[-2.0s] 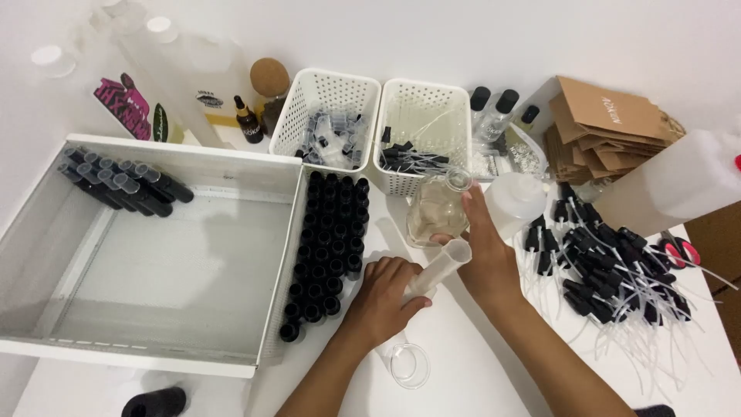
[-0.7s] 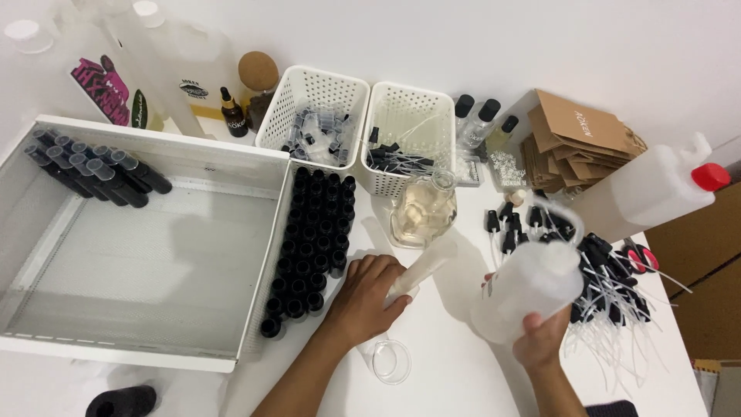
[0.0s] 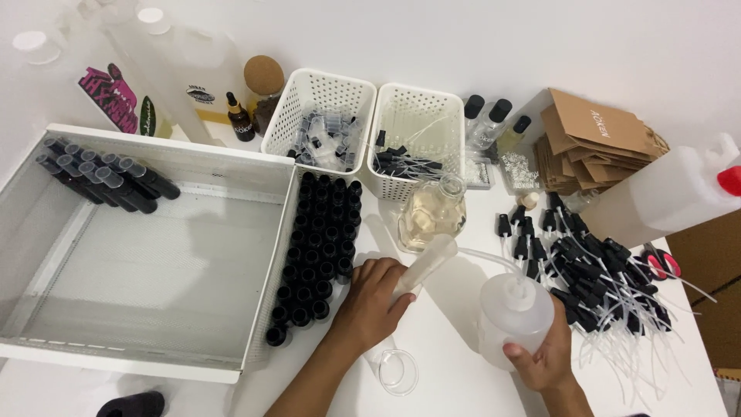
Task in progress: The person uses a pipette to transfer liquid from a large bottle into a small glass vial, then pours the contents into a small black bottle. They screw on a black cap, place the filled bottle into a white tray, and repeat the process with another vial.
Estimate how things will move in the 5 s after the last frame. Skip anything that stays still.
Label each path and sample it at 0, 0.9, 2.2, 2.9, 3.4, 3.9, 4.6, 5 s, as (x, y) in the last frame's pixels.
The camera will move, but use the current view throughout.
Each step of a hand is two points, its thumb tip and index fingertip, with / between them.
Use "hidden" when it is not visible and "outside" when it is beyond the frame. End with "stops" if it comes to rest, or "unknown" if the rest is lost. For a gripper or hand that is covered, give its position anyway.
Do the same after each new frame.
translucent squeeze wash bottle: (513, 321) (513, 321) (515, 321) (516, 322) (514, 322) (515, 322) (512, 323) (514, 305)
right hand: (510, 348)/(533, 290) (511, 346)/(534, 291) (513, 346)/(534, 295) (514, 346)/(535, 295) (513, 345)/(533, 293) (513, 346)/(533, 295) (509, 348)/(531, 293) (502, 334)/(544, 287)

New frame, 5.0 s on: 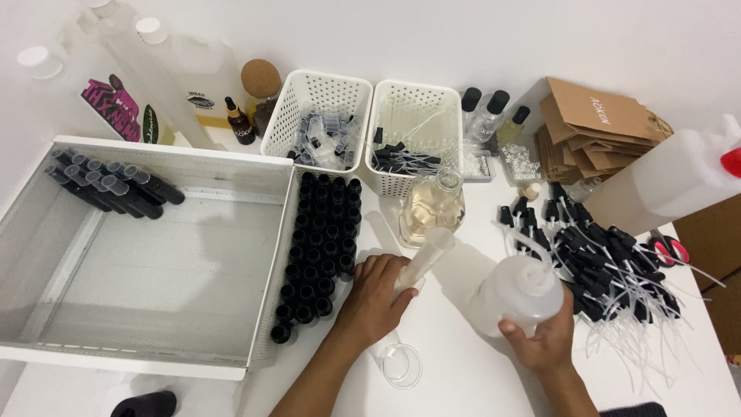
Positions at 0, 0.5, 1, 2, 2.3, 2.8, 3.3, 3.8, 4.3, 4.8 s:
translucent squeeze wash bottle: (516, 297) (505, 244) (502, 225) stops
plastic graduated cylinder: (419, 263) (420, 261) (421, 257) (424, 261) (424, 261) (424, 260) (497, 288) (540, 303) (524, 302) (524, 297)
small glass beaker: (398, 364) (398, 364) (398, 364) (458, 301) (432, 317) (402, 302) (413, 291) (428, 301) stops
left hand: (414, 292)/(410, 267) (410, 293)/(409, 268) (400, 296)/(402, 257) (405, 301)/(405, 272) (439, 347)/(429, 289) (412, 313)/(397, 277) (420, 314)/(408, 272) (434, 322)/(423, 280) stops
right hand: (506, 326)/(547, 277) (494, 267)/(535, 230) (523, 290)/(550, 273) (453, 325)/(470, 280) (423, 347)/(437, 293) (423, 282)/(431, 228) (500, 298)/(482, 282) (520, 315)/(508, 291) (509, 316)/(508, 297) (510, 311)/(509, 289)

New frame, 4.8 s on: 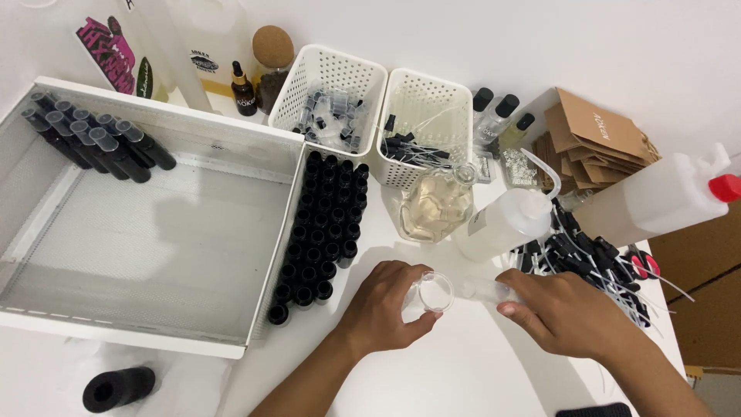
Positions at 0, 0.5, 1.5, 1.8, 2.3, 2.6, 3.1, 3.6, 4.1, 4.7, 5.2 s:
plastic graduated cylinder: (519, 294) (520, 293) (529, 290) (531, 290) (531, 289) (533, 289) (537, 288) (538, 289) (541, 289) (514, 293) (514, 299)
right hand: (506, 306)/(504, 285) (503, 306)/(502, 286) (509, 303)/(510, 285) (511, 304)/(510, 283) (510, 305)/(512, 287) (512, 304)/(516, 288) (513, 303)/(517, 286) (515, 304)/(524, 289) (518, 303)/(532, 289) (476, 308)/(498, 294) (473, 313)/(498, 302)

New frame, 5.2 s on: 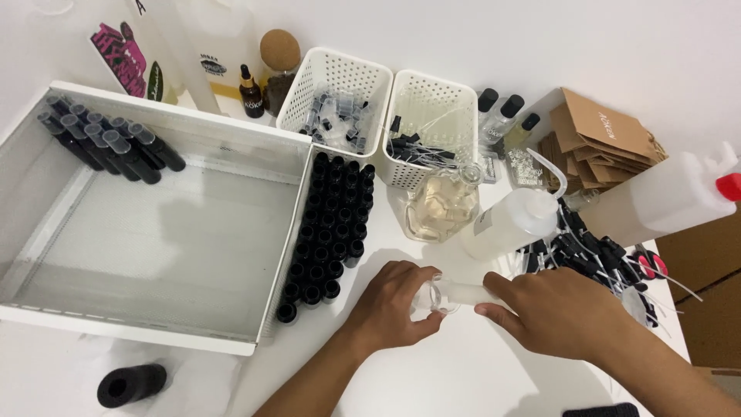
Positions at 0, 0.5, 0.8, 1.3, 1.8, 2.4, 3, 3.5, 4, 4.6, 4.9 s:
plastic graduated cylinder: (521, 298) (524, 295) (519, 291) (479, 247) (474, 240) stops
small glass beaker: (432, 297) (434, 299) (436, 295) (432, 294) (435, 298) (479, 317) (476, 306) (470, 306) stops
small black bottle: (287, 313) (287, 313) (287, 313) (287, 313) (287, 313) (287, 313) (290, 316) (364, 357) (416, 288) (404, 279) (406, 278)
left hand: (438, 312)/(436, 275) (441, 313)/(437, 276) (439, 312)/(435, 274) (441, 312)/(434, 270) (444, 317)/(440, 275) (484, 355)/(479, 296) (297, 315)/(286, 325) (365, 366)/(365, 347) (432, 298)/(428, 276) (415, 287)/(414, 267) (412, 288)/(416, 263)
right hand: (480, 312)/(505, 301) (492, 309)/(503, 292) (499, 305)/(499, 282) (486, 253)/(493, 229) (506, 276)/(523, 256) (456, 330)/(474, 300) (463, 321)/(483, 297) (459, 322)/(479, 295) (455, 321)/(478, 292) (456, 321)/(474, 292) (453, 322)/(471, 291)

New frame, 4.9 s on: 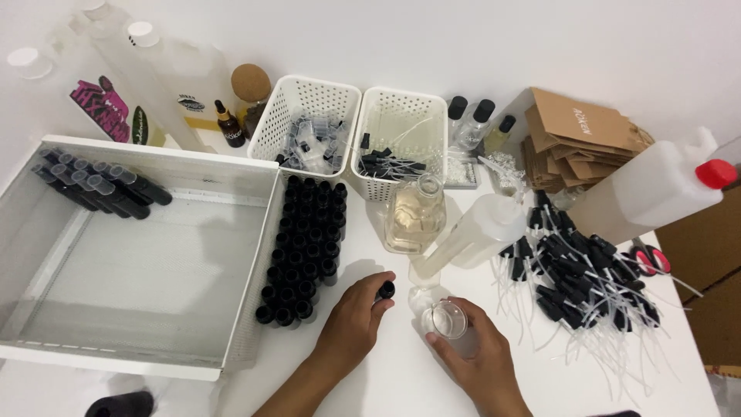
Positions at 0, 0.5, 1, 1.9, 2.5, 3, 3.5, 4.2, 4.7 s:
small glass beaker: (443, 320) (467, 317) (471, 304) (434, 301) (431, 300) (430, 300) (427, 300) stops
small black bottle: (384, 292) (384, 294) (393, 298) (399, 307) stops
left hand: (387, 303)/(390, 277) (389, 307)/(388, 280) (394, 310)/(394, 285) (396, 315)/(400, 291) stops
right hand: (431, 334)/(449, 301) (456, 335)/(493, 312) (460, 332)/(480, 286) (440, 326)/(439, 284) (439, 322)/(435, 284) (438, 321)/(433, 283) (437, 322)/(432, 283) (436, 322)/(429, 282) (435, 323)/(425, 284)

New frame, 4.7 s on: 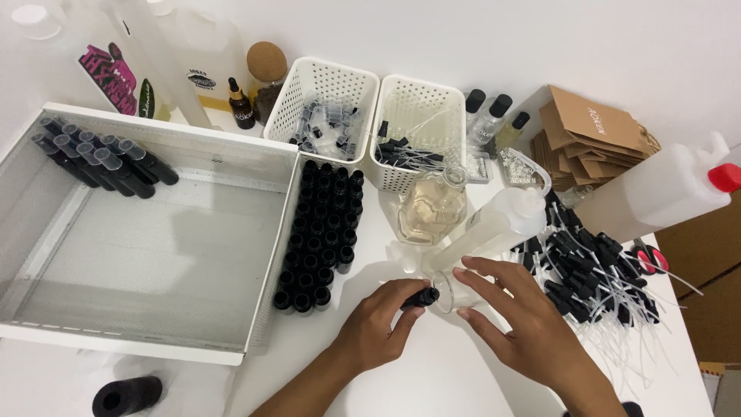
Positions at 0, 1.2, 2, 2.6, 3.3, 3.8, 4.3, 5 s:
small glass beaker: (455, 292) (451, 292) (445, 296) (492, 296) (477, 298) (478, 290) stops
right hand: (463, 313)/(457, 274) (458, 311)/(443, 276) (463, 306)/(433, 280) (491, 313)/(505, 269) (466, 319)/(472, 283) (480, 315)/(495, 266) (591, 301)/(596, 287) (582, 292)/(584, 272)

